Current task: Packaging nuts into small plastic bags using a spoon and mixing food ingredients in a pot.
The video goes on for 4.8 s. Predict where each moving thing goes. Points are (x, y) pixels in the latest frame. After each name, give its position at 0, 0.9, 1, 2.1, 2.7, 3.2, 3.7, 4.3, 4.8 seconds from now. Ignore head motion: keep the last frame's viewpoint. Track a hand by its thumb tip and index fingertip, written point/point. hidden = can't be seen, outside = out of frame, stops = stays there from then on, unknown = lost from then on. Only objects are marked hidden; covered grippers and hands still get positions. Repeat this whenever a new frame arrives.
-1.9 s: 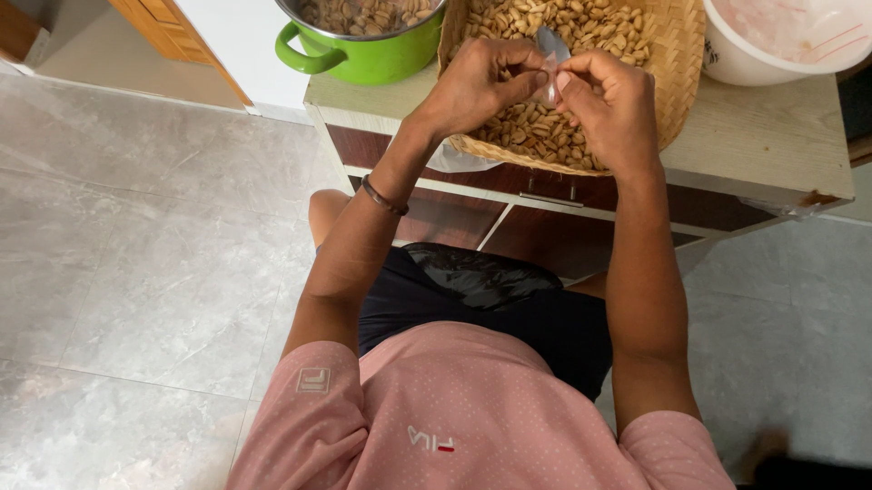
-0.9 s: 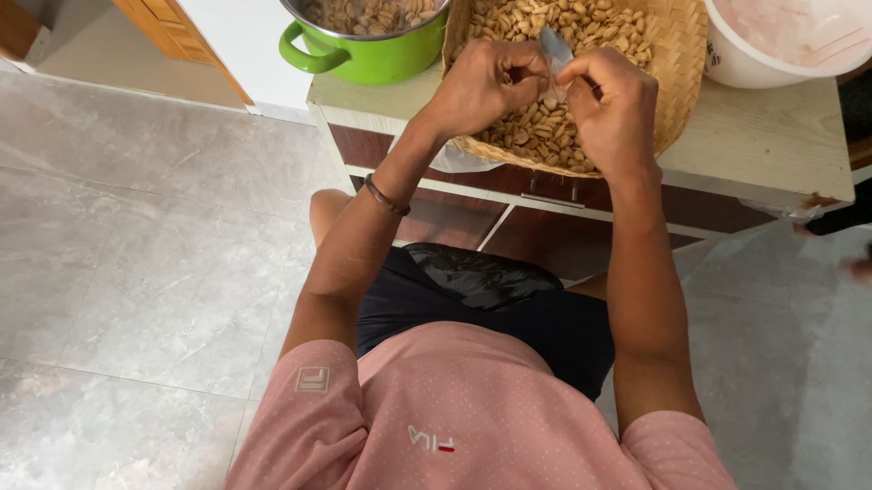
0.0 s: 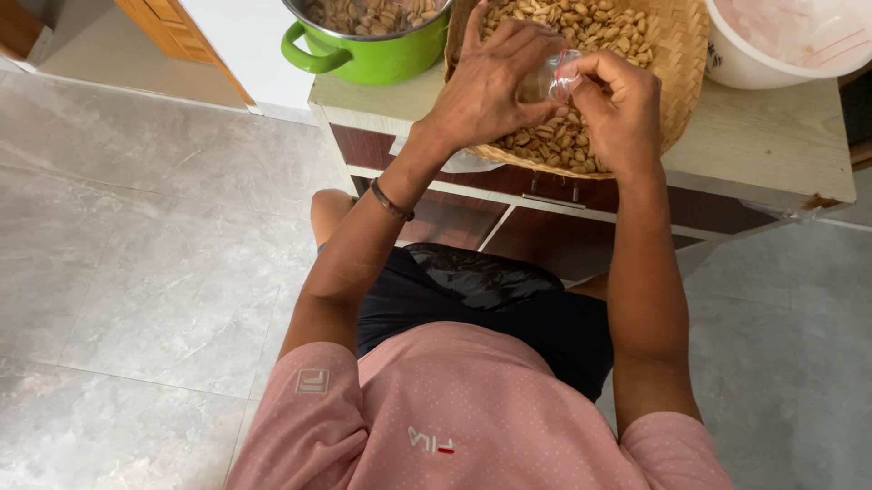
small clear plastic bag: (550, 78) (543, 69) (541, 68) (513, 26) (512, 32) (517, 35) stops
metal spoon: hidden hidden hidden (591, 56) (610, 45) (615, 40) (642, 50) (620, 83) (618, 71)
left hand: (569, 106)/(564, 46) (557, 88)/(554, 41) (558, 88)/(553, 39) (533, 42)/(514, 14) (535, 44)/(515, 30) (538, 48)/(516, 38) (537, 48)/(523, 26) (542, 51)/(526, 3) (539, 49)/(523, 11)
right hand: (571, 76)/(557, 74) (584, 90)/(559, 50) (585, 87)/(560, 56) (644, 77)/(636, 77) (658, 73)/(636, 59) (657, 66)/(641, 35) (698, 33)/(675, 53) (651, 52)/(628, 73) (669, 39)/(645, 58)

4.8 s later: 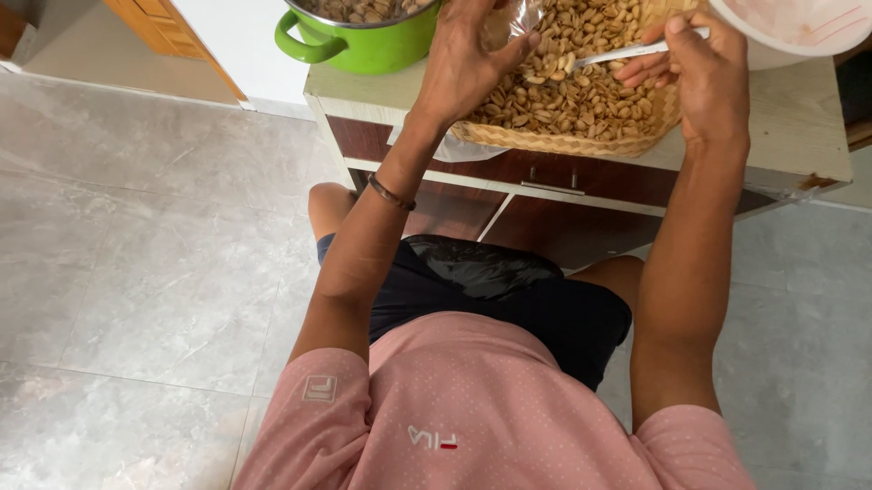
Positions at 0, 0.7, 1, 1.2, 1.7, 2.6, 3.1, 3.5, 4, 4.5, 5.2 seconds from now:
small clear plastic bag: (512, 23) (512, 25) (512, 20) (508, 23) (516, 34) (512, 36) (507, 34) (514, 35) (520, 50) stops
metal spoon: (616, 54) (611, 70) (615, 63) (625, 48) outside (632, 24) (579, 50) (610, 21) (625, 17) (622, 19) (640, 25)
left hand: (536, 34)/outside (537, 37)/(519, 1) (534, 36)/outside (535, 39)/outside (538, 59)/outside (537, 55)/outside (530, 45)/outside (529, 60)/outside (527, 72)/outside (529, 77)/outside (523, 73)/outside
right hand: (667, 21)/(642, 41) (649, 33)/(628, 55) (679, 25)/(657, 45) (703, 8)/(680, 28) outside outside (615, 16)/(601, 38) outside/(657, 11) outside outside outside/(692, 6)

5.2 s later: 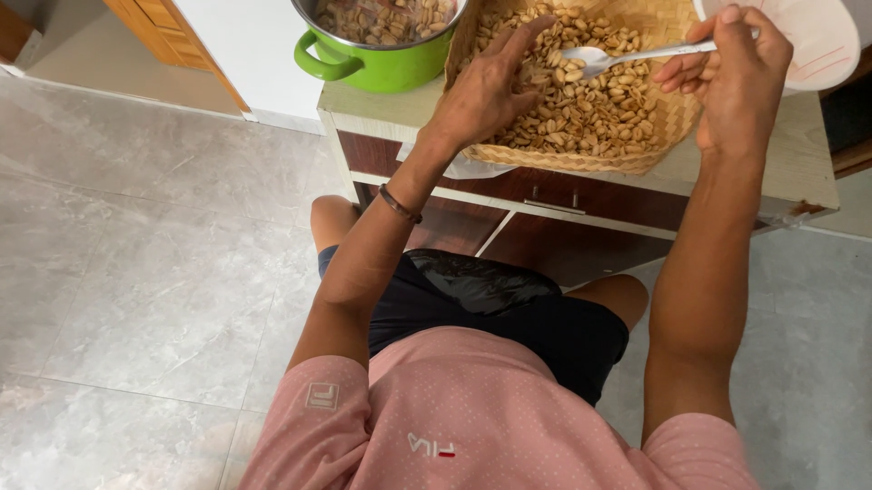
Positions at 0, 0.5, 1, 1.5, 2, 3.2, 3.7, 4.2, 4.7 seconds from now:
small clear plastic bag: (531, 75) (527, 75) (527, 81) (544, 103) (530, 115) (546, 83) (543, 77) (530, 71) (533, 71)
metal spoon: (643, 54) (639, 88) (646, 118) hidden hidden hidden hidden (578, 98) (579, 94)
left hand: (530, 94)/(549, 19) (543, 94)/(553, 15) (535, 93)/(553, 18) (557, 90)/(558, 34) (547, 78)/(542, 85) (556, 107)/(554, 57) (555, 101)/(556, 29) (551, 83)/(543, 23) (547, 86)/(543, 32)
right hand: (724, 9)/(691, 39) (737, 35)/(735, 41) (543, 89)/(547, 77) (580, 83)/(578, 81) (557, 106)/(554, 97) (560, 84)/(554, 89) (566, 87)/(553, 77) (603, 95)/(612, 72) (617, 118)/(607, 104)

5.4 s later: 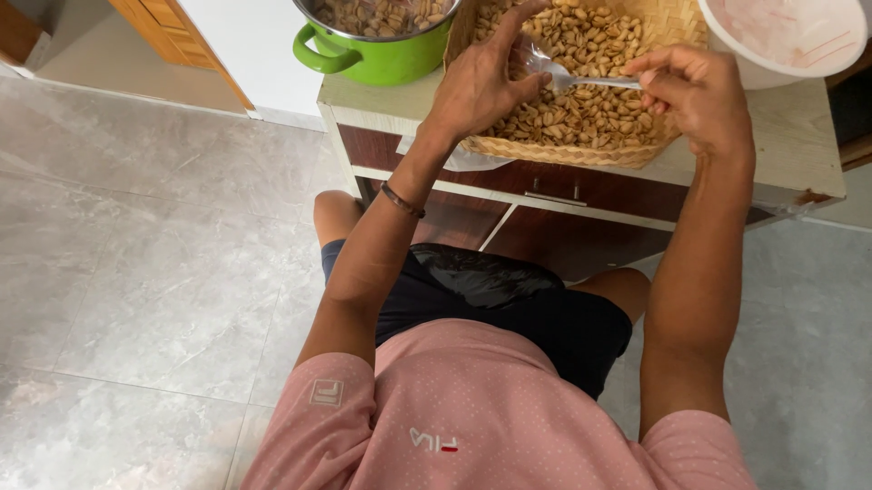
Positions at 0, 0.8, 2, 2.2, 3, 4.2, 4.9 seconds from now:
small clear plastic bag: (529, 60) (526, 57) (532, 65) (530, 59) (535, 65) (550, 62) (563, 66)
metal spoon: (594, 80) (607, 36) (583, 85) (605, 61) (638, 36) hidden hidden
left hand: (542, 79)/(539, 3) (548, 78)/outside (549, 82)/outside (547, 82)/outside (547, 92)/outside (550, 88)/(562, 30) (555, 102)/(561, 47)
right hand: (642, 77)/(630, 67) (656, 37)/(647, 19) (629, 71)/(616, 71) (665, 52)/(653, 60) (716, 34)/(708, 40) (578, 54)/(578, 64) (569, 68)/(576, 78)

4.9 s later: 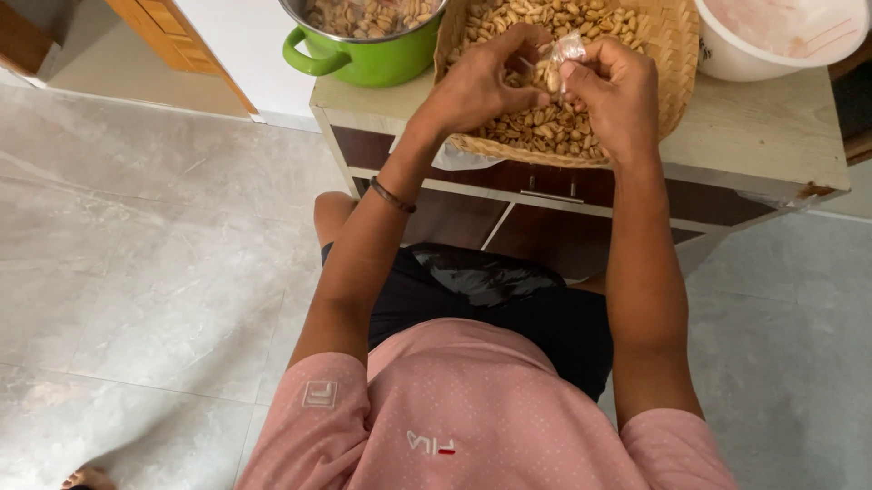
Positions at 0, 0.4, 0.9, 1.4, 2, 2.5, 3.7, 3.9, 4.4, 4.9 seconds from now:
small clear plastic bag: (553, 64) (545, 77) (538, 70) (541, 79) (539, 79) (540, 83) (543, 78) (536, 69) (510, 41) (505, 37)
metal spoon: hidden (643, 105) (643, 105) (643, 105) (643, 105) (643, 105) (643, 105) (643, 105) (579, 75) (620, 47)
left hand: (546, 100)/(550, 45) (547, 107)/(555, 38) (553, 95)/(550, 39) (550, 103)/(554, 43) (545, 106)/(557, 41) (554, 111)/(547, 60) (543, 101)/(546, 51) (545, 98)/(545, 39) (533, 60)/outside (532, 54)/outside
right hand: (559, 66)/(566, 76) (540, 75)/(557, 84) (550, 66)/(559, 60) (557, 72)/(551, 80) (555, 78)/(555, 77) (553, 77)/(560, 86) (582, 64)/(579, 71) (596, 52)/(593, 42) (621, 96)/(615, 97) (665, 38)/(660, 50)

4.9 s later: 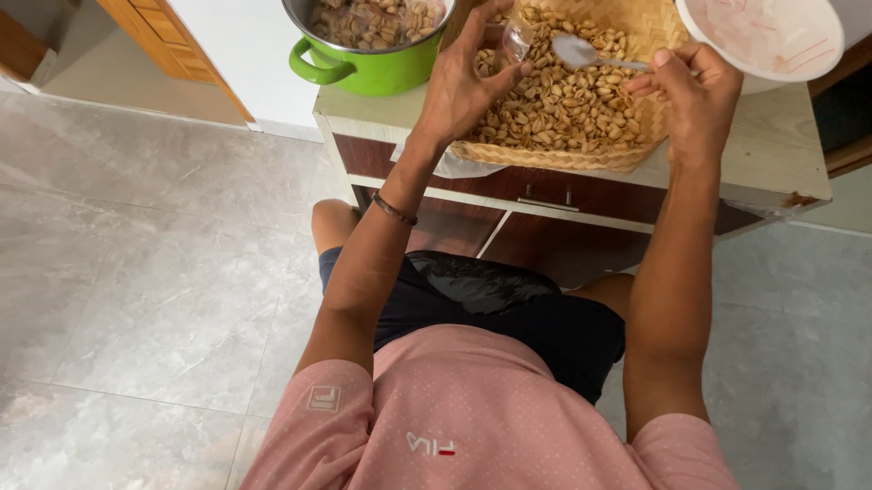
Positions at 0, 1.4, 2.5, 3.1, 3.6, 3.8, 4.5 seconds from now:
small clear plastic bag: (504, 50) (512, 55) (529, 71) (522, 62) (528, 71) (535, 69) (537, 73)
metal spoon: (613, 61) (598, 42) hidden (550, 132) stops
left hand: (529, 67)/(509, 6) (528, 76)/(505, 8) (539, 96)/(532, 23) (534, 97)/(535, 36) (532, 94)/(539, 43) (538, 99)/(541, 42) (545, 104)/(539, 106)
right hand: (655, 53)/(650, 65) (670, 48)/(653, 54) (597, 51)/(603, 35) (543, 73)/(544, 73) (544, 75)/(549, 75) stops

